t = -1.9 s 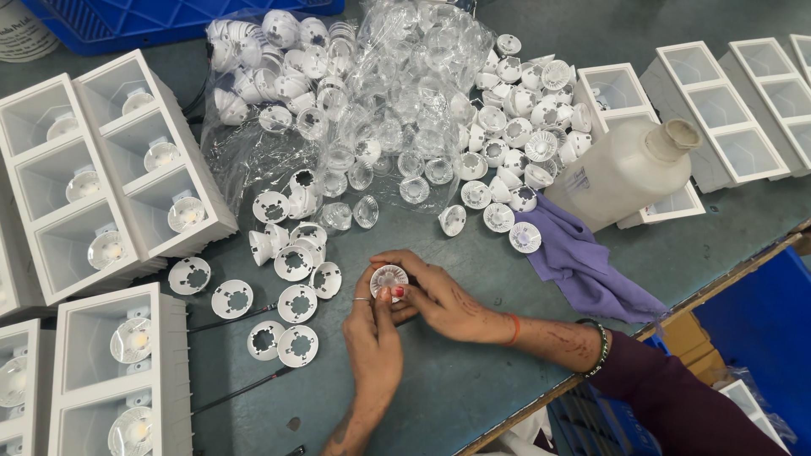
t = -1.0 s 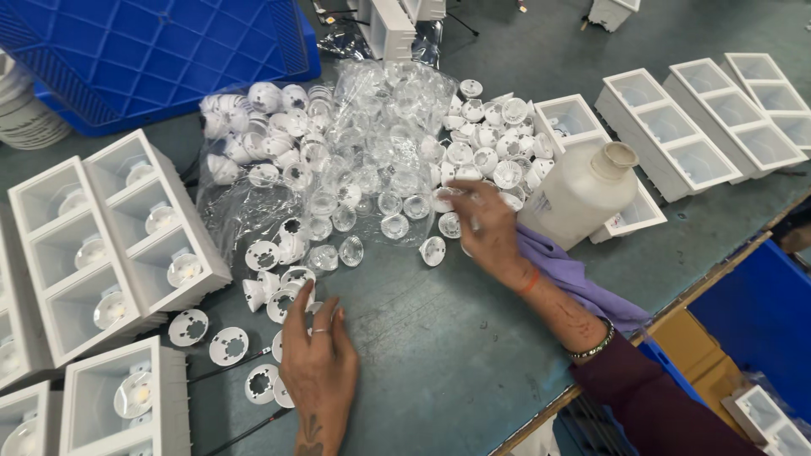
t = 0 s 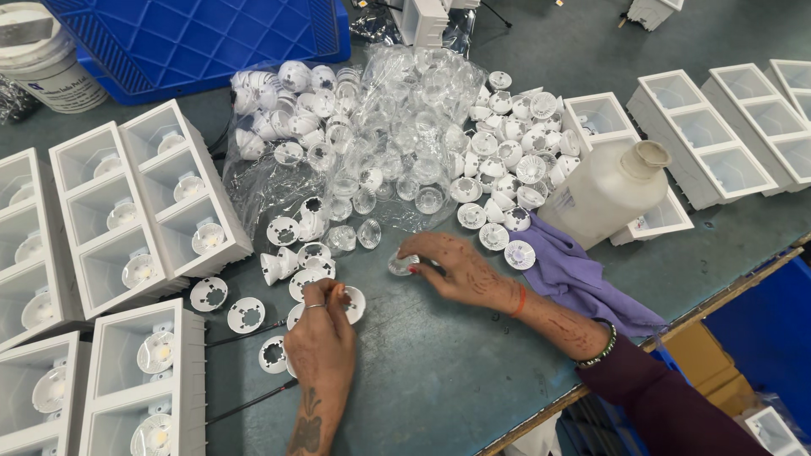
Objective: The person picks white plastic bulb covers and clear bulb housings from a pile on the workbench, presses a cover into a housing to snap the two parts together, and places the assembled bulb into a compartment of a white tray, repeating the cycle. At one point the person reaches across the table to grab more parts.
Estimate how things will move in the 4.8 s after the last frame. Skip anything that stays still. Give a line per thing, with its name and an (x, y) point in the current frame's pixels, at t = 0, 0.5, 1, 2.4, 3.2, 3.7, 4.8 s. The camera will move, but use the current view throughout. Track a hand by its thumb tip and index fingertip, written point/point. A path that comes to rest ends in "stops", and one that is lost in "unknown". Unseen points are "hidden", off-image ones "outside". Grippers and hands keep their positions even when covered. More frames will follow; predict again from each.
white plastic bulb cover: (351, 304) (365, 286) (357, 283) (395, 291) (390, 297) (394, 292) (400, 270)
clear plastic bulb housing: (402, 263) (400, 301) (402, 305) (398, 290) (391, 299) (394, 294) (399, 269)
left hand: (340, 289)/(334, 289) (345, 284)/(357, 266) (340, 284)/(350, 261) (380, 298)/(389, 272) (380, 301)/(382, 279) (391, 305)/(387, 277) (379, 302)/(352, 274)
right hand: (414, 270)/(400, 255) (413, 312)/(392, 286) (412, 336)/(389, 290) (402, 316)/(393, 274) (402, 307)/(376, 271) (405, 301)/(382, 268) (404, 275)/(396, 258)

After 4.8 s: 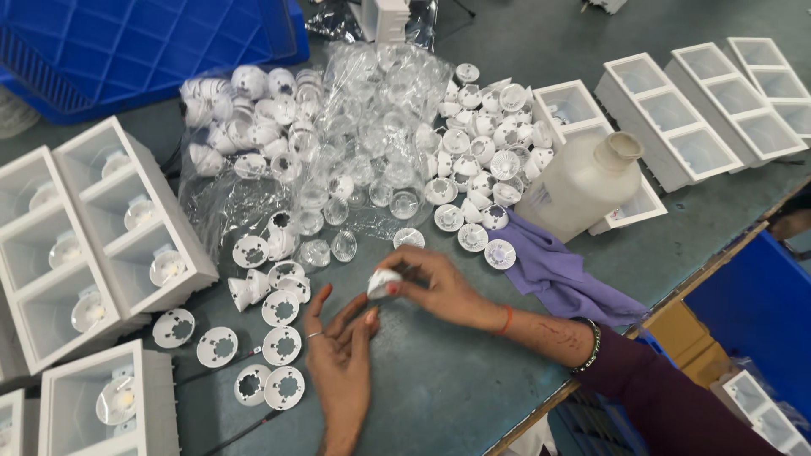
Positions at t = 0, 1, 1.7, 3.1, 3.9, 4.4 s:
white plastic bulb cover: (384, 284) (457, 175) hidden hidden hidden hidden
clear plastic bulb housing: (383, 281) (457, 175) hidden hidden hidden hidden
white plastic bulb cover: (281, 346) (301, 354) (354, 308) (351, 319) (376, 310) (382, 315)
clear plastic bulb housing: (404, 204) (404, 204) (400, 239) (395, 287) (380, 314) (383, 315)
left hand: (365, 318)/(333, 290) (328, 354)/(316, 329) (356, 341)/(369, 314) (373, 329)/(354, 288) (358, 315)/(366, 291) (364, 315)/(373, 292)
right hand: (388, 287)/(379, 270) (461, 193)/(463, 159) (413, 246)/(401, 237) (398, 313)/(381, 274) (393, 336)/(371, 295) (394, 335)/(373, 298)

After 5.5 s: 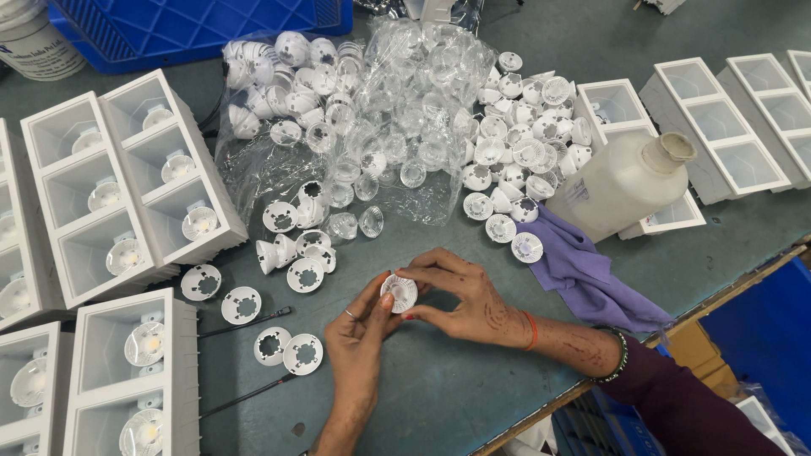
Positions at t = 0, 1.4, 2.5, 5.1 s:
left hand: (387, 299)/(386, 274) (398, 301)/(397, 274) (397, 302)/(401, 278) (365, 282)/(358, 255)
right hand: (411, 315)/(398, 273) (411, 320)/(403, 280) (414, 295)/(390, 278) (427, 241)/(413, 222)

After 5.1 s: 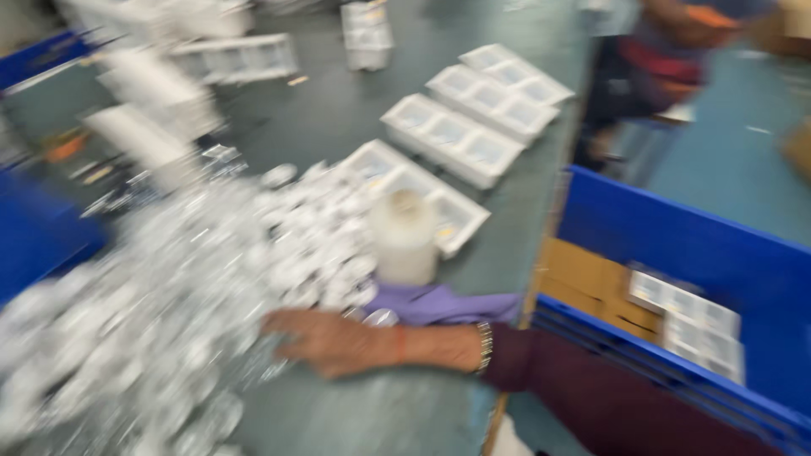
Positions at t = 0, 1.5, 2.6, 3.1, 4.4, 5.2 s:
left hand: (284, 436)/(258, 417) outside outside outside outside outside
right hand: (305, 360)/(277, 355) (288, 432)/(265, 430) outside outside outside outside

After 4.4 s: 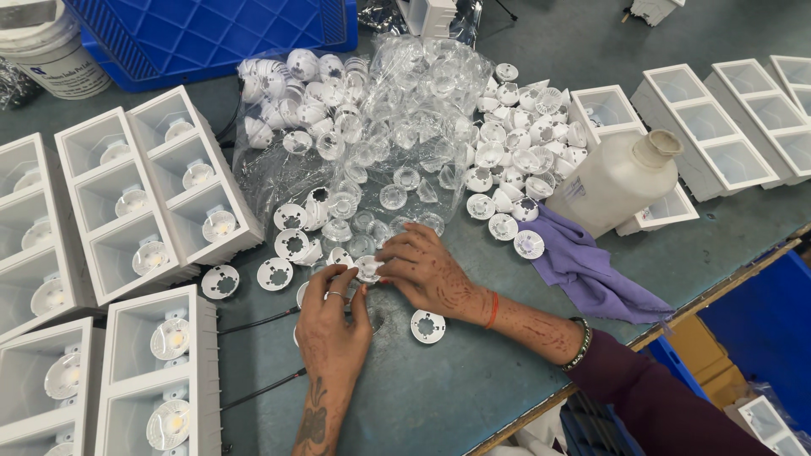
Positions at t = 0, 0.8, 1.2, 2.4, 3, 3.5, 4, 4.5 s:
white plastic bulb cover: (367, 269) (377, 277) (387, 279) (387, 289) (386, 290) (413, 245) hidden hidden
clear plastic bulb housing: hidden (377, 277) (388, 279) (388, 286) (386, 286) (413, 245) hidden hidden
white plastic bulb cover: hidden hidden hidden hidden (326, 346) (333, 328) (340, 311) (346, 295)
left hand: (360, 288)/(353, 271) (353, 287)/(344, 257) (377, 293)/(360, 259) (371, 290)/(396, 279) (372, 284)/(382, 262) (360, 294)/(356, 272) (360, 296)/(354, 276) (381, 329)/(365, 293)
right hand: (390, 283)/(381, 275) (388, 302)/(365, 266) (384, 313)/(376, 256) (397, 305)/(378, 270) (395, 305)/(386, 279) (424, 257)/(420, 230) (444, 237)/(437, 228) (426, 288)/(404, 255)

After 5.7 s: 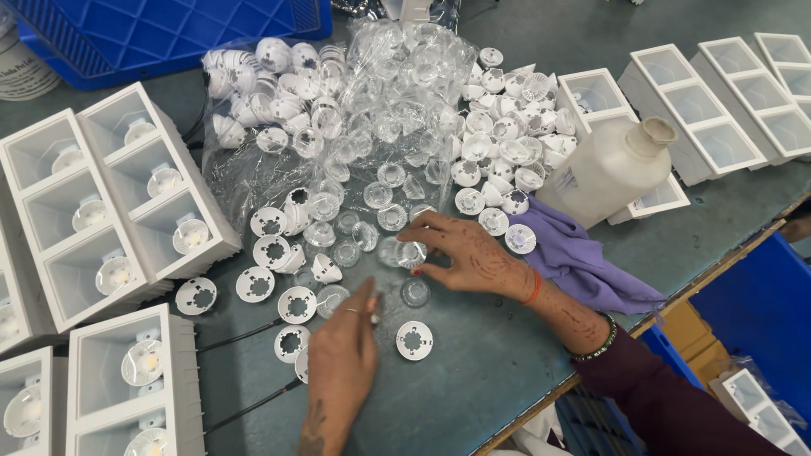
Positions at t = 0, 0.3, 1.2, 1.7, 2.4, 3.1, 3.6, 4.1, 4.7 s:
white plastic bulb cover: (374, 312) (374, 310) (375, 302) (386, 288) (374, 286) (384, 290) (381, 296) (381, 298) (386, 300)
clear plastic bulb housing: (411, 253) (408, 250) (402, 281) (400, 278) (391, 286) (387, 289) (382, 295) stops
left hand: (369, 310)/(368, 279) (367, 319)/(370, 288) (399, 313)/(376, 274) (378, 301)/(374, 263) (353, 290)/(364, 267) (357, 289)/(374, 264) (357, 290)/(380, 270) (356, 291)/(384, 273) (359, 295)/(385, 276)
right hand: (417, 273)/(397, 238) (420, 270)/(399, 231) (414, 302)/(391, 259) (409, 301)/(391, 265) (409, 304)/(402, 283) (405, 305)/(399, 295) (413, 305)/(400, 303) (413, 305)/(400, 302) (412, 311)/(404, 309)

